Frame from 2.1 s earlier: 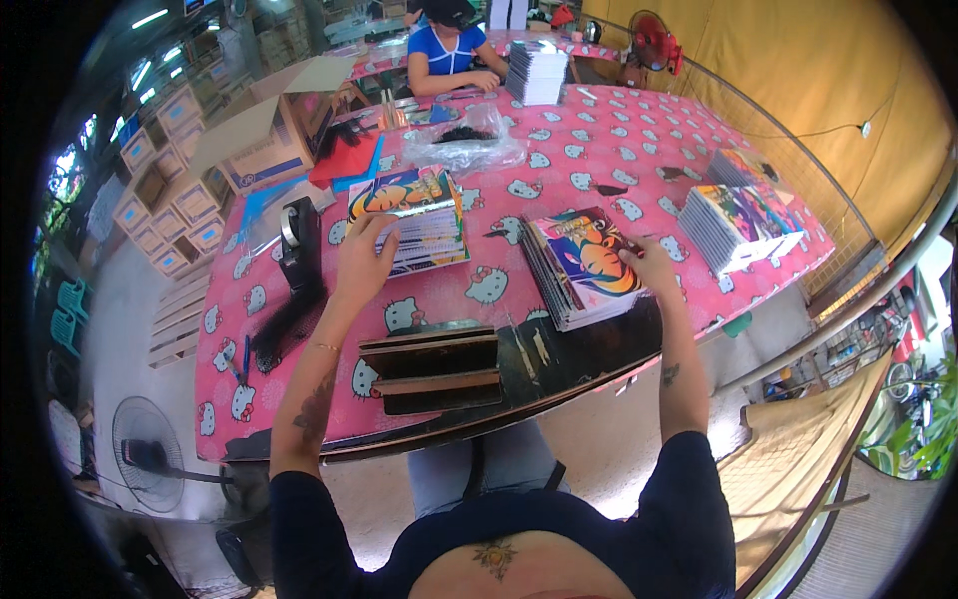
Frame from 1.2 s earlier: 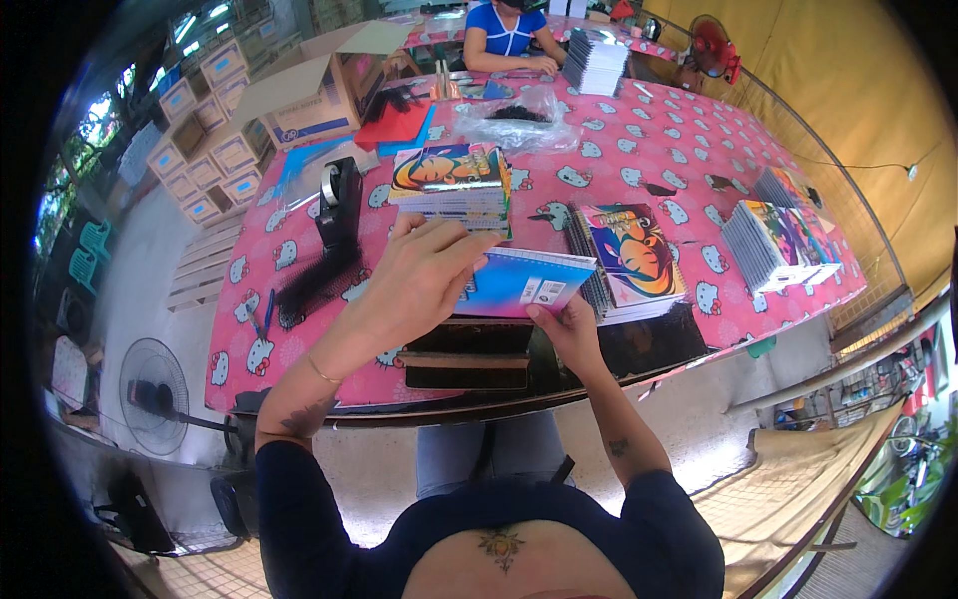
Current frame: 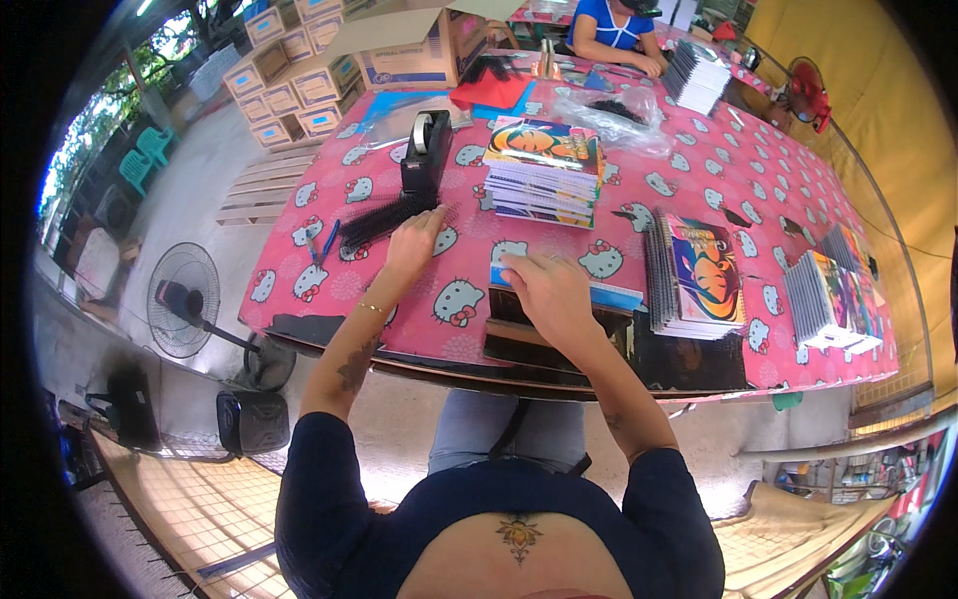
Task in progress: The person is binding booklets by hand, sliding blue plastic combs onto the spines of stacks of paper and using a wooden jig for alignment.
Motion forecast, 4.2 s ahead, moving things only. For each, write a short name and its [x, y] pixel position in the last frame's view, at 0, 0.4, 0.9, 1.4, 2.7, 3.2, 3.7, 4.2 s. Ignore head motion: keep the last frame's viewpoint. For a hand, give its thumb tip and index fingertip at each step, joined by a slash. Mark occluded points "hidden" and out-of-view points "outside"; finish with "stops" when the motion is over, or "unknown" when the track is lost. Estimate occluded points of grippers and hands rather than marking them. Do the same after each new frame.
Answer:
notebook with cartoon girl cover and blue back: [576, 292] [589, 297] [592, 296] [593, 295] [549, 292] [561, 300] [582, 305] [532, 293]
black spiral binding coil: [421, 240] [466, 284] [473, 278] [472, 269] [457, 268] [466, 269] [495, 278] [529, 282]
left hand: [434, 225]/[436, 206] [477, 279]/[477, 268] [473, 266]/[467, 274] [470, 267]/[462, 273] [531, 324]/[531, 263] [549, 317]/[547, 255] [563, 342]/[577, 286] [579, 353]/[598, 301]
right hand: [505, 279]/[505, 261] [504, 275]/[507, 267] [503, 274]/[508, 267] [504, 275]/[507, 267] [565, 297]/[557, 280] [565, 304]/[565, 274] [591, 310]/[608, 279] [590, 316]/[589, 306]

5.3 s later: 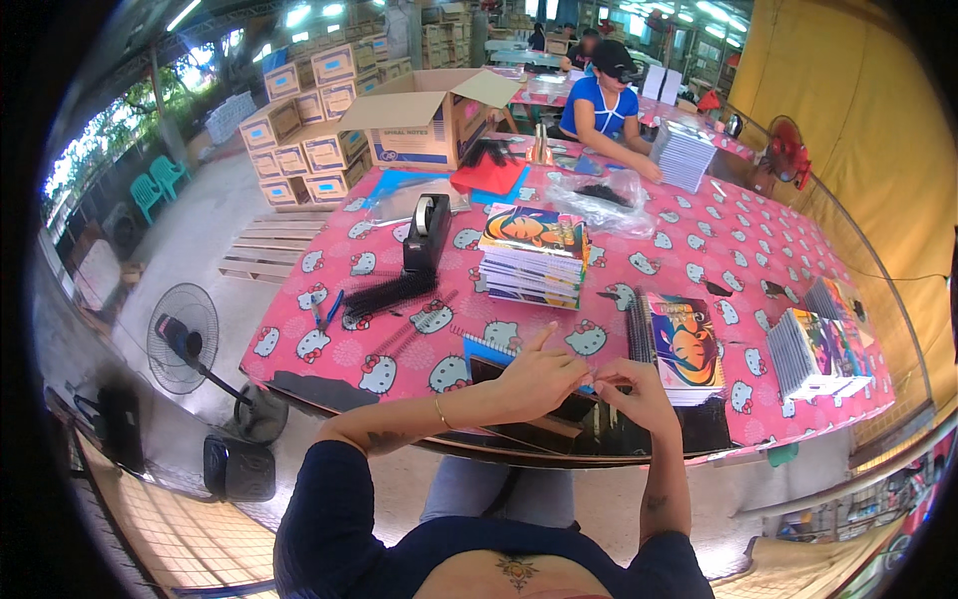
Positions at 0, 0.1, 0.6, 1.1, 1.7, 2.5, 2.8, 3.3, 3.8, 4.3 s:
notebook with cartoon girl cover and blue back: [501, 361] [505, 359] [498, 358] [491, 358] [500, 358] [686, 336] stops
notebook with cartoon girl cover and blue back: [533, 231] [533, 231] [533, 231] [533, 231] [533, 231] [533, 231] [542, 229] [556, 239] [593, 352] [557, 376]
black spiral binding coil: [516, 355] [520, 355] [517, 354] [510, 353] [508, 351] [648, 342] [644, 338] hidden hidden hidden
left hand: [582, 384]/[578, 376] [586, 387]/[581, 378] [578, 388]/[577, 377] [571, 394]/[579, 377] [563, 379]/[572, 357] [519, 295]/[523, 282] [532, 252]/[534, 237] [536, 252]/[551, 234] [584, 333]/[598, 315] [536, 371]/[548, 339]
right hand: [598, 383]/[594, 377] [595, 382]/[594, 377] [591, 381]/[597, 378] [587, 383]/[589, 377] [576, 382]/[585, 369] [668, 394]/[679, 364] [674, 376]/[696, 350] [652, 366]/[693, 330] [598, 389]/[615, 369] [584, 396]/[603, 367]

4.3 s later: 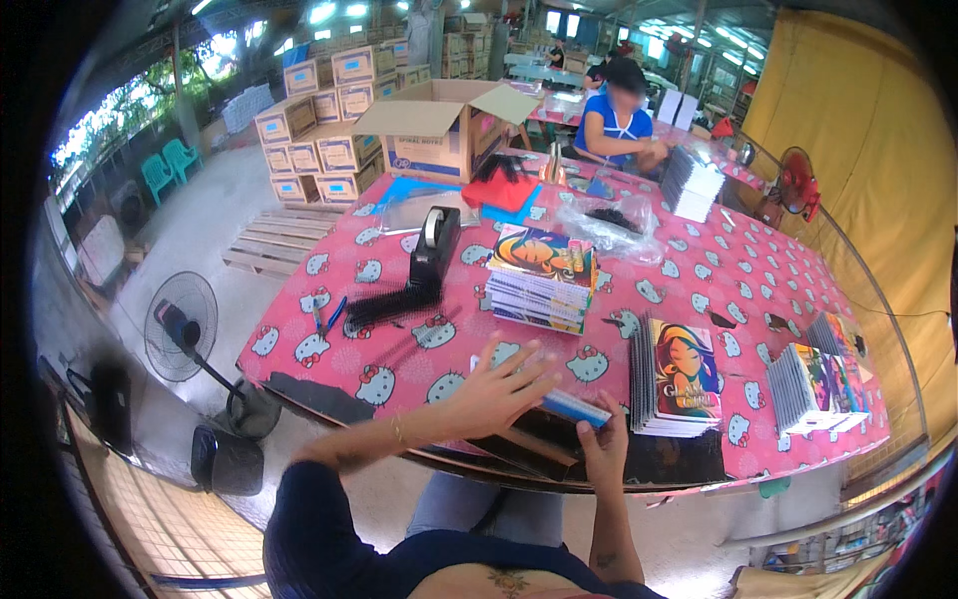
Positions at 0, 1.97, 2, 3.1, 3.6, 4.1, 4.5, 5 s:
notebook with cartoon girl cover and blue back: [554, 401] [578, 405] [578, 404] [545, 400] [557, 399] [551, 400] [561, 403] [509, 385]
black spiral binding coil: hidden [453, 361] [452, 361] [470, 363] [477, 362] [523, 386] [495, 376] [505, 372]
left hand: [533, 396]/[547, 365] [479, 366]/[478, 359] [481, 368]/[480, 358] [525, 421]/[529, 363] [529, 460]/[543, 416] [552, 455]/[570, 408] [559, 436]/[574, 386] [558, 460]/[580, 409]
right hand: [580, 422]/[600, 394] [505, 380]/[507, 371] [504, 379]/[506, 371] [553, 401]/[550, 388] [556, 405]/[556, 376] [585, 415]/[610, 384] [576, 417]/[577, 405] [564, 416]/[560, 405]

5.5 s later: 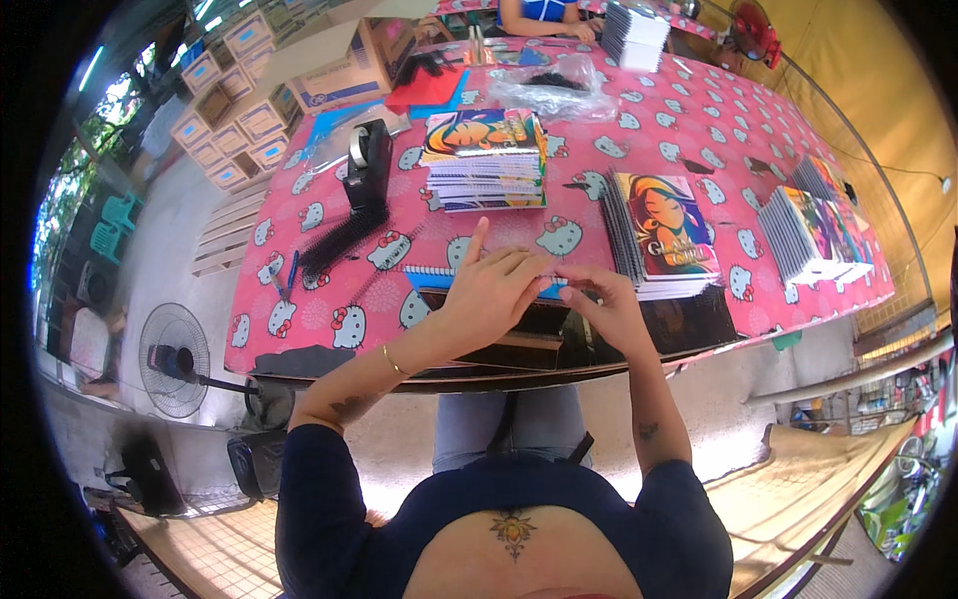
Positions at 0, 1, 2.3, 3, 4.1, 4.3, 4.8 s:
notebook with cartoon girl cover and blue back: [457, 282] [665, 178] [675, 224] stops
notebook with cartoon girl cover and blue back: [482, 133] [482, 133] [482, 133] [482, 133] [536, 207] [540, 243] [543, 247]
black spiral binding coil: [457, 273] [585, 158] hidden hidden hidden hidden hidden
left hand: [542, 288]/[545, 263] [554, 288]/[580, 240] [661, 175]/[632, 165] [656, 236]/[630, 247] [509, 176]/[521, 155] [518, 215]/[531, 195] [515, 225]/[534, 199]
right hand: [565, 291]/[561, 273] [680, 239]/[694, 212] [659, 257]/[665, 245] [700, 210]/[683, 219] [591, 251]/[608, 211] [577, 276]/[581, 262] [565, 283]/[570, 258]

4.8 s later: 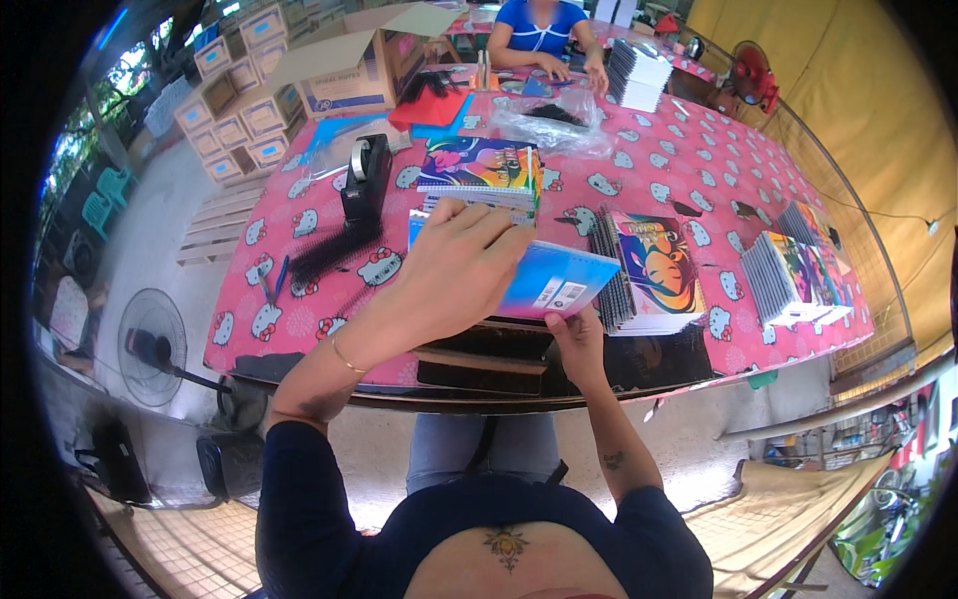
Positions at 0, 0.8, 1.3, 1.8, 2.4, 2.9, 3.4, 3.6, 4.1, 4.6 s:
notebook with cartoon girl cover and blue back: [531, 279] [486, 312] [511, 306] [542, 307] [543, 307] [523, 306] [496, 311] [493, 310] [499, 312] [519, 315]
black spiral binding coil: hidden hidden [400, 263] [421, 298] [423, 286] [417, 272] [434, 297] [463, 297] [477, 296] [409, 302]
left hand: [509, 257]/[529, 233] [415, 317]/[411, 286] [411, 270]/[408, 250] [427, 301]/[427, 285] [434, 295]/[433, 276] [478, 341]/[449, 286] [478, 349]/[468, 289] [481, 340]/[474, 276] [495, 348]/[489, 285] [513, 351]/[504, 289]
right hand: [549, 314]/[556, 291] [520, 332]/[538, 294] [549, 313]/[581, 277] [451, 294]/[452, 285] [452, 298]/[454, 287] [477, 296]/[474, 287] [512, 315]/[500, 295] [508, 317]/[497, 296] [509, 321]/[505, 284] [535, 315]/[549, 285]

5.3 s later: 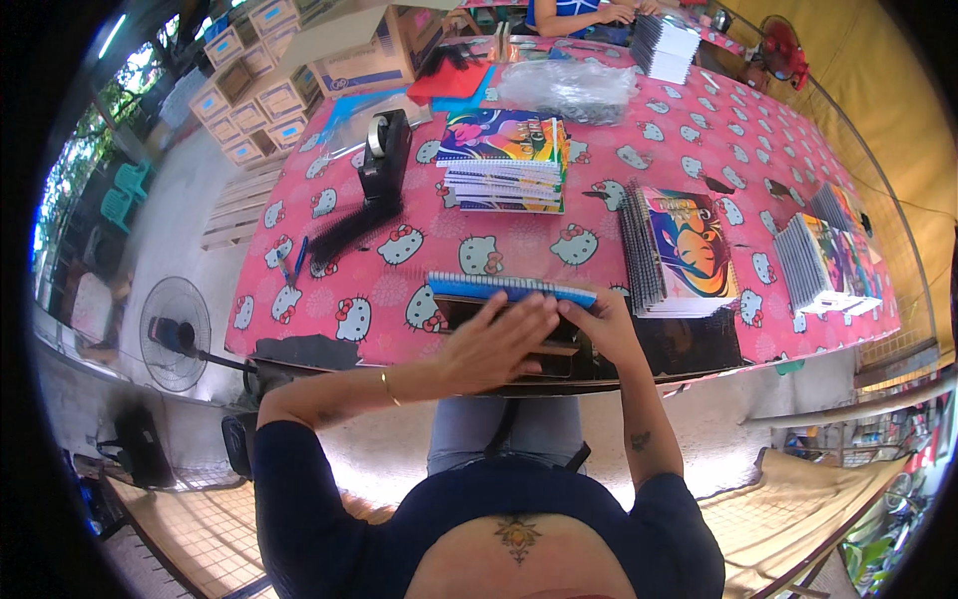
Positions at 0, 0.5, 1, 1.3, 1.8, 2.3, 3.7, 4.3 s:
notebook with cartoon girl cover and blue back: [509, 291] [499, 283] [470, 277] [474, 275] [613, 190] [688, 240] [696, 244] [696, 244]
notebook with purple cartoon cover and blue back: [500, 136] [500, 136] [500, 136] [500, 136] [500, 136] [500, 136] [582, 265] [536, 282]
black spiral binding coil: [501, 280] [496, 272] [477, 269] [480, 265] [572, 132] [644, 238] hidden hidden
left hand: [541, 351]/[548, 296] [557, 348]/[564, 287] [564, 298]/[568, 275] [562, 294]/[563, 279] [564, 177]/[587, 142] [643, 270]/[671, 271] [576, 248]/[597, 226] [439, 263]/[433, 237]
right hand: [558, 304]/[550, 286] [553, 307]/[544, 292] [575, 298]/[566, 281] [584, 291]/[585, 285] [701, 283]/[733, 253] [703, 302]/[733, 270] [575, 307]/[582, 288] [560, 303]/[580, 271]

